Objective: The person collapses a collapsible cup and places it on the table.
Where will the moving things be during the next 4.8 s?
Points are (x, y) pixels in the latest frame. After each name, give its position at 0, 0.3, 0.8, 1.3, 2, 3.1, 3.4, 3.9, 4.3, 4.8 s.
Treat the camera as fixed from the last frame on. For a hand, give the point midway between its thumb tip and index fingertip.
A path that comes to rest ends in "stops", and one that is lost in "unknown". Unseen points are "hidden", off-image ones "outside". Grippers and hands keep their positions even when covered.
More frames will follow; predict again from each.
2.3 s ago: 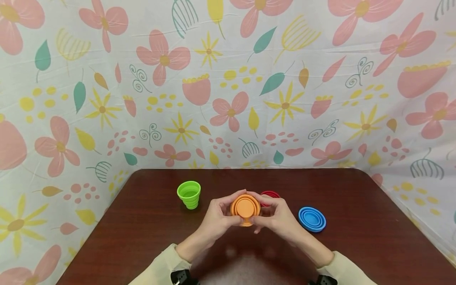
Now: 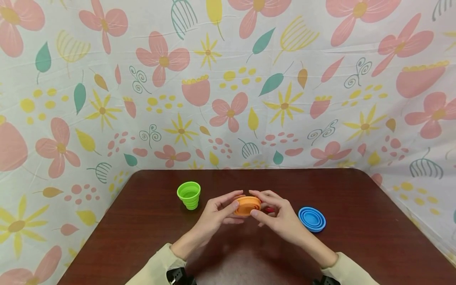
orange collapsible cup: (247, 207) (246, 206) (246, 206) (247, 206) (239, 207) (229, 200) (226, 202) stops
left hand: (249, 197) (249, 200) (249, 201) (250, 204) (244, 206) (230, 209) (228, 210) (226, 211) stops
right hand: (258, 203) (260, 199) (258, 204) (259, 205) (248, 207) (237, 199) stops

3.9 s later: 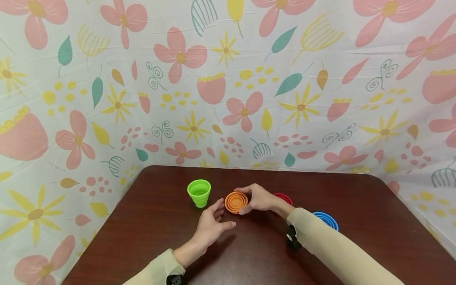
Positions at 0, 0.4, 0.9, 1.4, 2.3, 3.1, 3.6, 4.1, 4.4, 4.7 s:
left hand: (236, 211) (235, 209) (234, 209) (238, 210) (251, 227) (244, 216) (230, 209) (210, 204) (201, 200) (196, 198)
right hand: (244, 201) (244, 201) (245, 201) (252, 199) (274, 231) (262, 226) (253, 218) (241, 213) (235, 210) (228, 205)

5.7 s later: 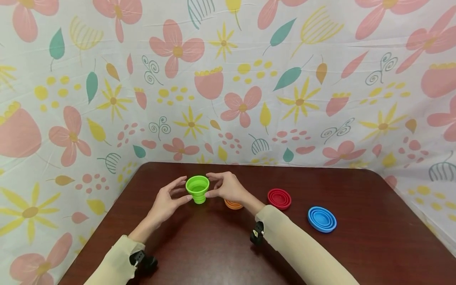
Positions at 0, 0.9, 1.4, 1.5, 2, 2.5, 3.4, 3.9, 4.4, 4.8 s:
green collapsible cup: (198, 189) (199, 194) (199, 195) (200, 195) (210, 196) (227, 200) (251, 208) (257, 212) (257, 217) (256, 218)
left hand: (196, 187) (198, 190) (201, 193) (202, 193) (212, 194) (228, 198) (252, 204) (256, 205) stops
right hand: (213, 185) (211, 189) (211, 190) (213, 190) (222, 192) (238, 196) (263, 204) (269, 205) (272, 206) (274, 207)

